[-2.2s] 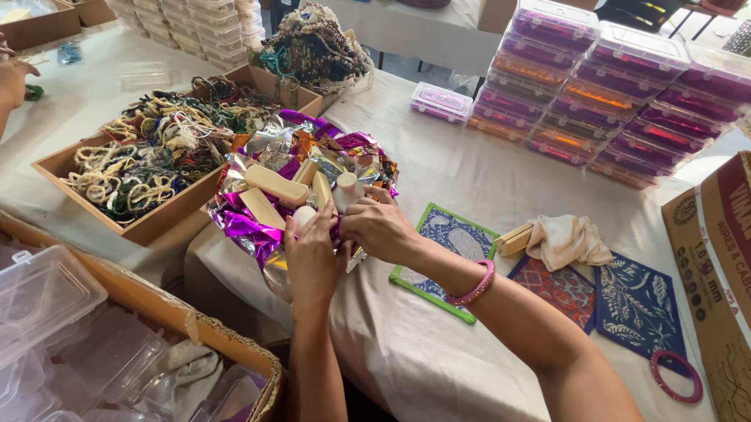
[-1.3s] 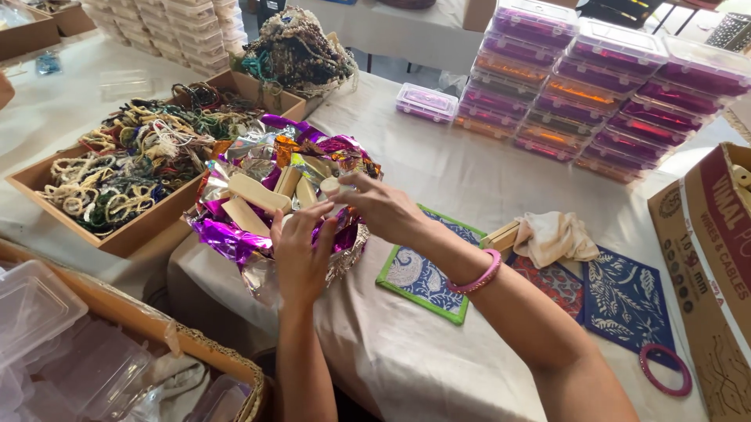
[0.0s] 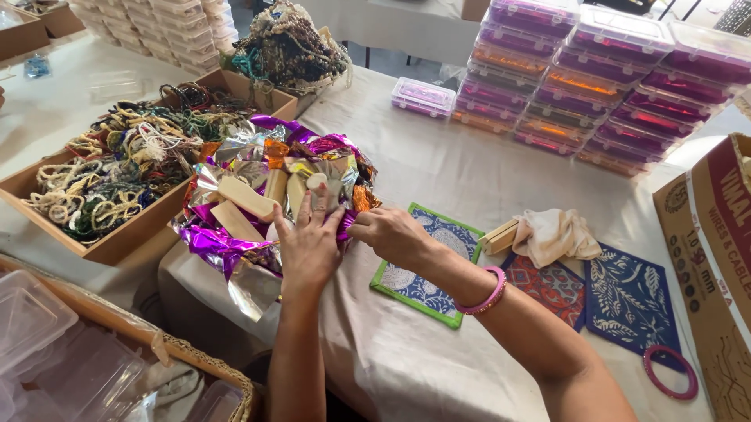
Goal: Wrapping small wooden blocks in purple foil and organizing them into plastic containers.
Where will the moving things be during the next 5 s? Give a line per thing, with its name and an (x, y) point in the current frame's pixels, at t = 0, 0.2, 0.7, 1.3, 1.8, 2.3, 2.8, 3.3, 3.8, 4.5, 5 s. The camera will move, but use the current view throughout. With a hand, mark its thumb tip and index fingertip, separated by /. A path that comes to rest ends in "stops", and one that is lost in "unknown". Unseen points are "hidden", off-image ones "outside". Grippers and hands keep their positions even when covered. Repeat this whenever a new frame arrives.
purple foil sheet: (346, 225) (344, 224) (351, 214) (370, 203) (464, 235) (459, 190) (468, 207) (464, 214) (461, 212) (451, 199) (465, 207)
small stack of wooden blocks: (499, 237) (499, 237) (499, 237) (499, 237) (499, 237) (499, 237) (515, 211) (536, 207) (473, 229) (480, 230) (481, 226)
left hand: (334, 232)/(340, 204) (329, 231)/(329, 201) (325, 221)/(321, 202) (336, 227)/(309, 202) (445, 248)/(421, 187) (446, 190)/(447, 186) (469, 211)/(447, 182) (438, 212)/(431, 174) (440, 193)/(438, 171) (464, 243)/(473, 218) (464, 239)/(473, 219)
right hand: (370, 236)/(356, 234) (365, 241)/(352, 236) (391, 221)/(369, 215) (425, 194)/(409, 196) (521, 233)/(512, 221) (497, 249)/(542, 196) (507, 230)/(524, 208) (520, 223)/(544, 206) (467, 244)/(476, 211) (491, 232)/(495, 212) (495, 226)/(505, 209)

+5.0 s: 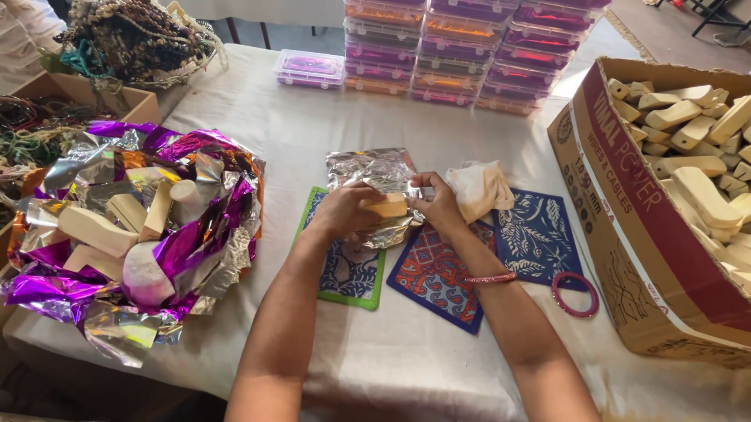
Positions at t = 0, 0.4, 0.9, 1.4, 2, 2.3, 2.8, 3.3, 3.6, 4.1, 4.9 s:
purple foil sheet: (372, 188) (369, 191) (371, 188) (370, 182) (378, 188) (385, 190) (382, 192) (387, 193) (382, 189) (380, 194) (382, 200)
left hand: (378, 221)/(382, 198) (385, 216)/(381, 196) (387, 214)/(385, 201) (369, 242)/(383, 201) (371, 201)/(357, 193) (370, 196)/(362, 192) (370, 196)/(359, 191) (364, 181)/(358, 171) (380, 213)/(375, 200) (376, 226)/(375, 200) (381, 222)/(376, 210)
right hand: (407, 200)/(413, 181) (383, 232)/(390, 194) (396, 247)/(389, 209) (394, 216)/(400, 204) (399, 203)/(409, 200) (401, 200)/(410, 200) (410, 197)/(405, 190) (385, 217)/(381, 199) (386, 214)/(384, 194) (385, 223)/(383, 185) (387, 230)/(389, 210)

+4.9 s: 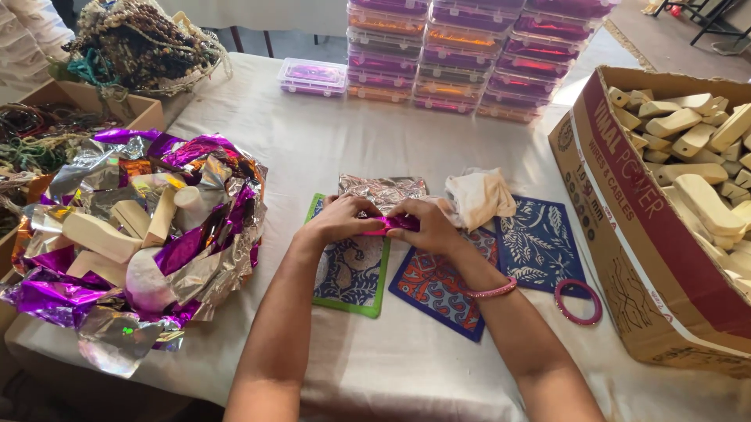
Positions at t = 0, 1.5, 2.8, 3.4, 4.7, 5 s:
purple foil sheet: (384, 205) (387, 218) (390, 217) (382, 222) (388, 213) (387, 204)
left hand: (383, 227)/(378, 216) (381, 221)/(374, 213) (377, 213)/(374, 209) (376, 214)/(372, 209) (389, 223)/(387, 201) (380, 212)/(383, 194)
right hand: (389, 236)/(391, 215) (397, 201)/(407, 195) (416, 202)/(431, 162) (385, 241)/(387, 207) (394, 222)/(394, 199) (398, 217)/(399, 200)

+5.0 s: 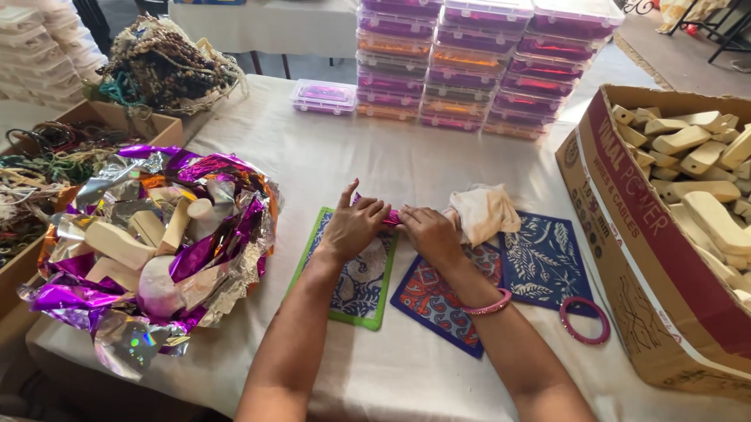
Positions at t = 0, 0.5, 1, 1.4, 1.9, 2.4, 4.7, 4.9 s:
cream cloth rag: (483, 213) (483, 213) (483, 213) (499, 214) stops
left hand: (383, 223)/(386, 206) (381, 219)/(388, 205) (396, 231)/(393, 199) (385, 222)/(386, 209) (382, 220)/(385, 210) (381, 218)/(386, 210) outside outside
right hand: (400, 228)/(401, 212) (410, 227)/(398, 208) (414, 227)/(405, 209) (446, 201)/(460, 191) (403, 226)/(411, 202) (400, 233)/(398, 202) (417, 218)/(415, 205) (417, 217)/(415, 205)

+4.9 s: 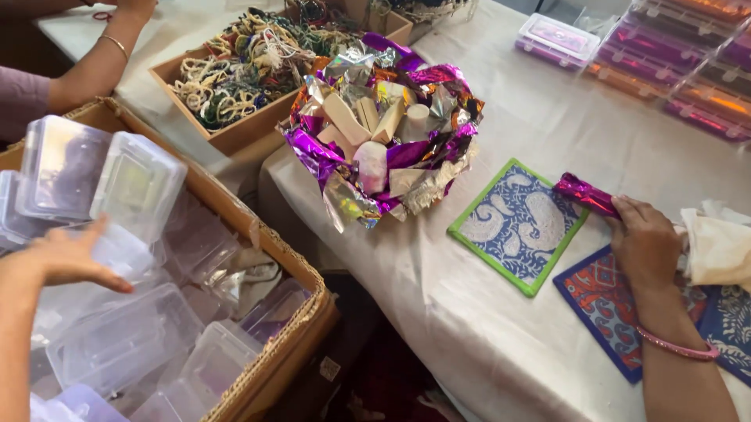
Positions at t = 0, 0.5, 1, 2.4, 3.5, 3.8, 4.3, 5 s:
purple foil sheet: (589, 196) (595, 201) outside (604, 197) (606, 194) (610, 142) (648, 122) (648, 122)
clear plastic hinged container: (108, 253) (444, 206) (603, 212) (616, 194) (614, 189) (618, 139) (661, 117) (661, 117)
left hand: (127, 288)/(109, 218) (419, 301)/(481, 143) (643, 178)/(633, 157) (578, 203)/(590, 187) (564, 154)/(555, 150) (575, 159)/(566, 147) (578, 166)/(571, 167) (579, 176)/(578, 179)
right hand: (611, 218)/(616, 204) (616, 221)/(618, 204) (733, 214)/outside (607, 199)/(599, 184) (596, 236)/(606, 231) (599, 176)/(611, 174) outside outside

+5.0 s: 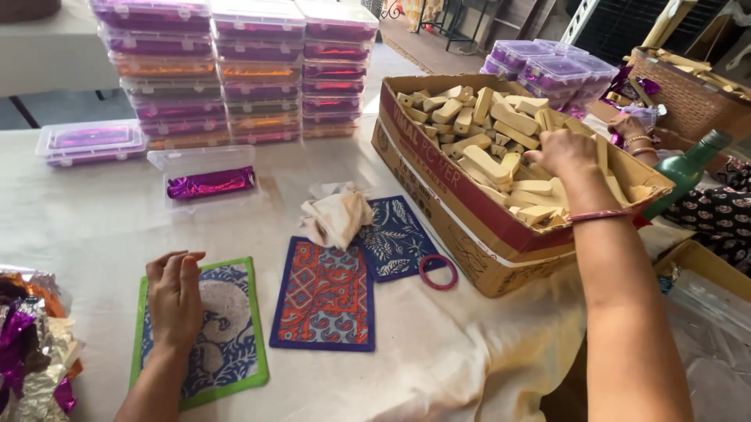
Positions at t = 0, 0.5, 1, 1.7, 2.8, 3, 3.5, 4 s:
cream cloth rag: (336, 215) (336, 215) (336, 215) (336, 215) (349, 201) (262, 195) (282, 234) (262, 237)
pale wooden block: hidden hidden hidden (521, 121) (241, 228) (253, 225) (270, 242) (273, 231)
left hand: (189, 258)/(201, 254) (185, 256)/(200, 255) (196, 257)/(206, 254) (215, 221)/(228, 225) (223, 221)/(212, 201) (233, 213)/(235, 196) (271, 225)/(278, 220) (264, 216)/(277, 210)
right hand: (529, 154)/(554, 154) (501, 190)/(519, 167) (501, 184)/(503, 174) (501, 151)/(509, 147) (324, 192)/(324, 179) (293, 200)/(277, 190) (285, 196)/(283, 195) (269, 207)/(274, 197)

